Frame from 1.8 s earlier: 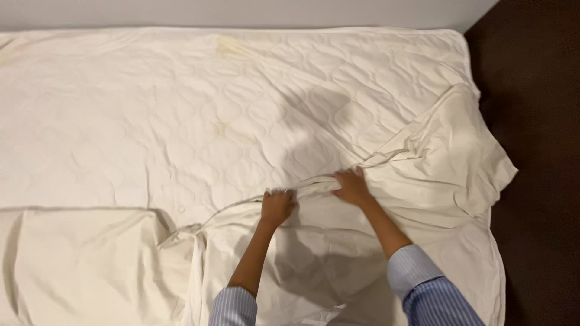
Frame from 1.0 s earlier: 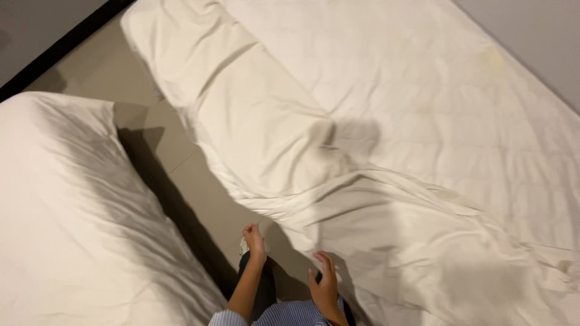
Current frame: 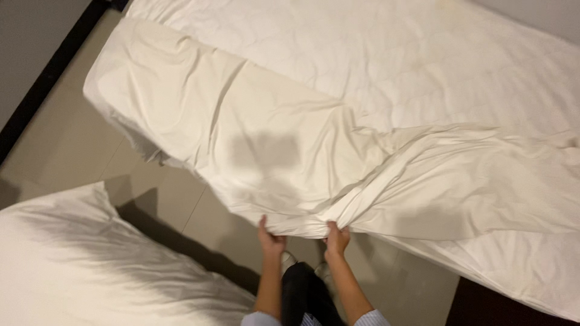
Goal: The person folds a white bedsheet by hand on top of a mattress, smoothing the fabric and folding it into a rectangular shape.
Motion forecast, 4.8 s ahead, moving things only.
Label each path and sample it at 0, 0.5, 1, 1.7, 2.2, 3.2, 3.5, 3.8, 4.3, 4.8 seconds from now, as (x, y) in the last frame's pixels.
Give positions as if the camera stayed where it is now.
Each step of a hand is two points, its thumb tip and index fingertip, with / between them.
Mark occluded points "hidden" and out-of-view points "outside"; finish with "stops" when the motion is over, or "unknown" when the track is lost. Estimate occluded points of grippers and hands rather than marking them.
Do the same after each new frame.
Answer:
white bedsheet: (340, 172) (354, 145) (338, 143) (339, 151) (345, 153) (328, 135) (309, 129) (288, 135) (277, 129) (264, 126)
left hand: (266, 214)/(275, 214) (264, 130)/(258, 144) (296, 110)/(285, 95) (304, 108)/(306, 98) (333, 146)/(354, 130) (321, 121)/(319, 99) (240, 161)/(226, 154) (224, 169)/(224, 174) (168, 162)/(185, 166) (104, 136)/(120, 137)
right hand: (327, 219)/(334, 221) (347, 160)/(356, 169) (364, 145)/(364, 145) (385, 143)/(389, 141) (367, 165)/(358, 146) (345, 142)/(343, 125) (275, 194)/(276, 184) (225, 153)/(257, 158) (221, 152)/(226, 156) (210, 143)/(211, 145)

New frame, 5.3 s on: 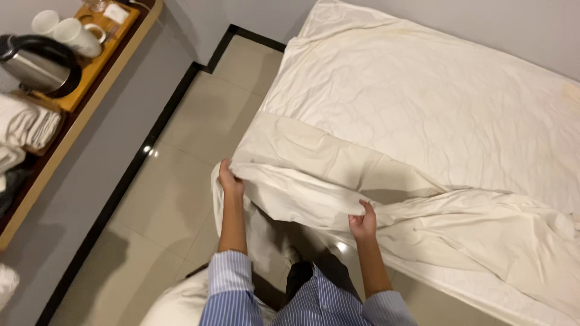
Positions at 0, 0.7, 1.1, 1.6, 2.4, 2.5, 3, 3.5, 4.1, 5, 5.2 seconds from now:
white bedsheet: (385, 213) (379, 189) (346, 176) (339, 179) (346, 177) (353, 183) (339, 163) (323, 165) (319, 159) (326, 151) (331, 155)
left hand: (229, 153)/(221, 169) (257, 114)/(252, 122) (228, 132)/(226, 116) (255, 144)/(263, 122) (278, 121)/(281, 125) (288, 132)/(290, 135) (276, 148)/(280, 158) (267, 154)/(265, 163) (269, 150)/(265, 158) (290, 148)/(294, 155) (302, 157)/(304, 161)
right hand: (361, 199)/(359, 199) (361, 160)/(364, 164) (314, 202)/(326, 187) (251, 197)/(259, 200) (259, 166)/(259, 177) (271, 175)/(268, 192) (272, 166)/(272, 179) (257, 170)/(253, 175) (257, 163)/(253, 168) (266, 168)/(272, 181) (279, 173)/(288, 187)

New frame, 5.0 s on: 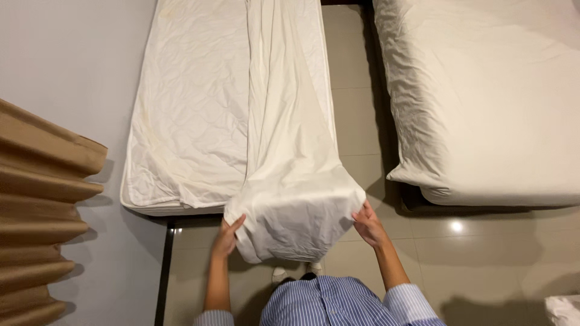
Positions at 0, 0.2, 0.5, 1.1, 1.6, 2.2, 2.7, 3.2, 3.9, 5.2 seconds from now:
white bedsheet: (288, 131) (289, 122) (281, 125) (268, 123) (271, 119) (264, 108) (267, 114) (266, 122) (271, 114) (264, 112)
left hand: (247, 214)/(241, 202) (247, 186)/(238, 180) (238, 131)/(231, 130) (249, 204)/(218, 206) (257, 174)/(258, 179) (253, 151)/(244, 151) (250, 177)/(245, 185) (238, 195)/(225, 197) (250, 193)/(247, 192) (278, 188)/(273, 181)
right hand: (350, 213)/(354, 193) (345, 191)/(354, 167) (333, 133)/(344, 115) (303, 208)/(327, 206) (314, 177)/(318, 188) (312, 151)/(319, 149) (311, 177)/(324, 178) (304, 189)/(309, 189) (318, 187)/(323, 192) (337, 191)/(338, 183)

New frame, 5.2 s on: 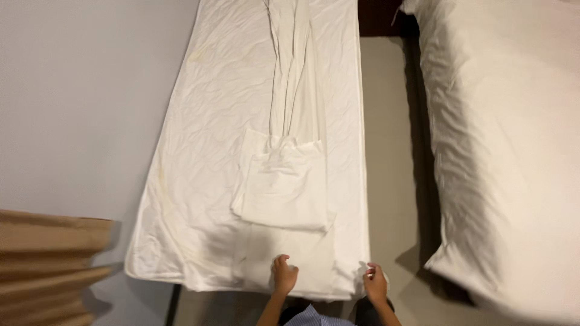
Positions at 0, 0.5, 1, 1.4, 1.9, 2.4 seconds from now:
white bedsheet: (288, 177) (288, 177) (281, 176) (273, 170) (280, 148) (289, 157)
left hand: (295, 266)/(289, 254) (314, 230)/(298, 231) (293, 221)/(277, 239) (302, 196)/(293, 197) (297, 189)/(283, 195) (311, 200)/(296, 192)
right hand: (365, 273)/(367, 262) (384, 204)/(382, 202) (312, 162)/(312, 151) (284, 182)/(289, 172) (306, 109)/(308, 114) (307, 141)/(314, 139)

